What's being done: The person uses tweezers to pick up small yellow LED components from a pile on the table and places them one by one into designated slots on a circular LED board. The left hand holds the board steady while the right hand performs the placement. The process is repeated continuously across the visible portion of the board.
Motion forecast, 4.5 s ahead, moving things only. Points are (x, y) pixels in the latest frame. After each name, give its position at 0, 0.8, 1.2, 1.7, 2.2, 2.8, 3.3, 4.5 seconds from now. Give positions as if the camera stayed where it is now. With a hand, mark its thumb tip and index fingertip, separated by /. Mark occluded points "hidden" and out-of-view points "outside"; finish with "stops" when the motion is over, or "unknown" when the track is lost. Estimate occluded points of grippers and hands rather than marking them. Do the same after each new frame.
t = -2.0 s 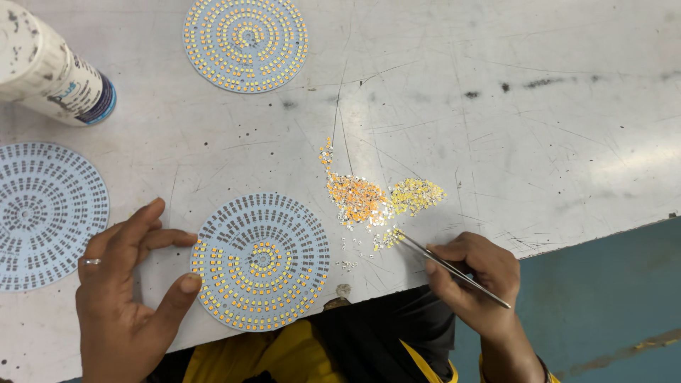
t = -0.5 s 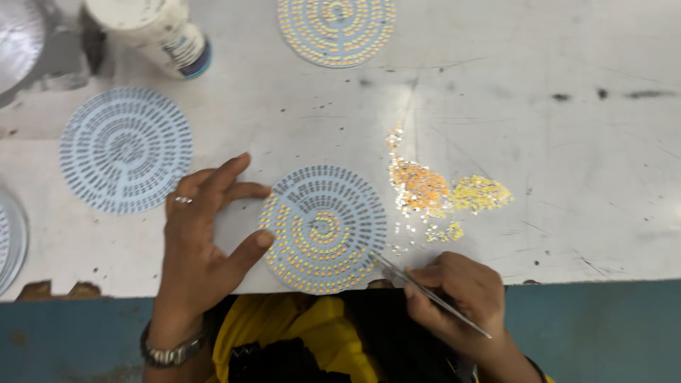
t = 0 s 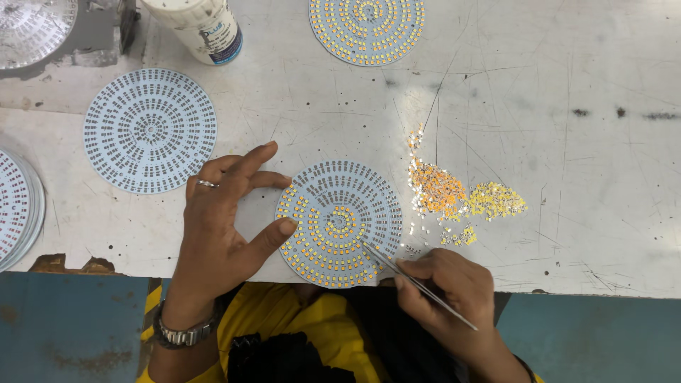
metal tweezers: (419, 286) (436, 286) (451, 275) (442, 260) (440, 260) (513, 292) (509, 287) (451, 297)
left hand: (301, 224)/(269, 145) (308, 228)/(279, 147) (310, 228)/(281, 148) (316, 232)/(284, 149) (316, 230)/(284, 149) (289, 238)/(261, 161) (282, 240)/(252, 162) (309, 234)/(279, 153)
right hand: (398, 278)/(406, 266) (412, 276)/(422, 265) (427, 267)/(434, 255) (423, 259)/(423, 243) (419, 260)/(420, 242) (491, 280)/(499, 274) (483, 271)/(493, 267) (425, 288)/(436, 280)

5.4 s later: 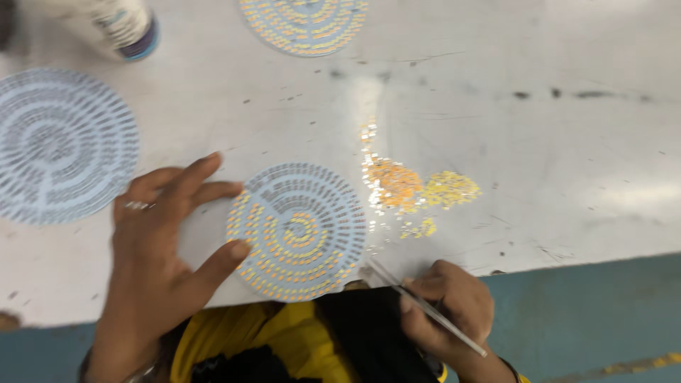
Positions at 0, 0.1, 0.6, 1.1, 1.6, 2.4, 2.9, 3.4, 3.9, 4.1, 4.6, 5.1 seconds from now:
metal tweezers: (426, 306) (449, 295) (447, 293) (444, 289) (401, 316) (459, 283) (443, 293) (450, 294) (452, 289) (444, 288) (445, 287) (449, 280)
left hand: (255, 243)/(215, 156) (249, 243)/(209, 161) (244, 246)/(200, 164) (245, 246)/(201, 162) (253, 248)/(210, 161) (245, 250)/(201, 167) (243, 249)/(199, 167) (242, 251)/(201, 168) (245, 250)/(200, 166) (244, 250)/(200, 166) (248, 249)/(204, 165) (254, 246)/(213, 160)
right hand: (403, 292)/(414, 288) (427, 279)/(440, 275) (426, 278)/(439, 273) (423, 277)/(435, 271) (377, 301)/(390, 296) (434, 263)/(447, 264) (420, 282)/(431, 272) (428, 277)/(437, 271) (428, 272)/(441, 269) (423, 272)/(437, 267) (422, 272)/(436, 267) (426, 264)/(439, 261)

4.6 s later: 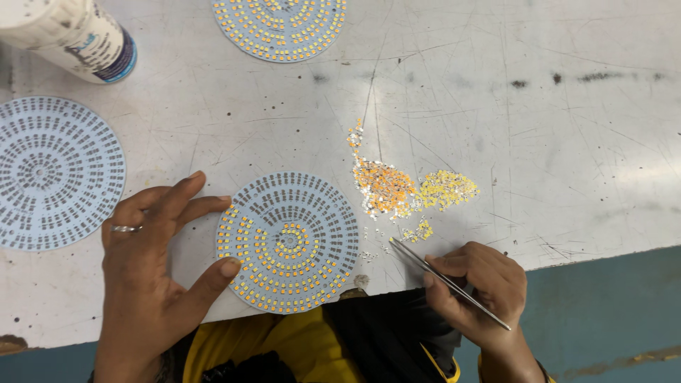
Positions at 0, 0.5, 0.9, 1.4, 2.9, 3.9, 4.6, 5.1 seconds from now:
metal tweezers: (451, 285) (455, 278) (420, 296) (430, 298) (451, 285) (440, 288) (424, 293) (469, 273)
small yellow LED chip: (392, 240) (393, 237) (345, 267) hidden hidden hidden hidden hidden
left hand: (246, 258)/(197, 177) (253, 255)/(205, 172) (259, 251)/(210, 167) (255, 257)/(208, 173) (237, 257)/(193, 179) (249, 257)/(200, 175) (248, 261)/(202, 179) (240, 265)/(194, 182)
right hand: (427, 270)/(441, 264) (431, 263)/(443, 259) (396, 287)/(405, 279) (404, 289)/(418, 281) (427, 277)/(437, 264) (412, 281)/(424, 271) (400, 292)/(409, 275) (443, 265)/(457, 255)

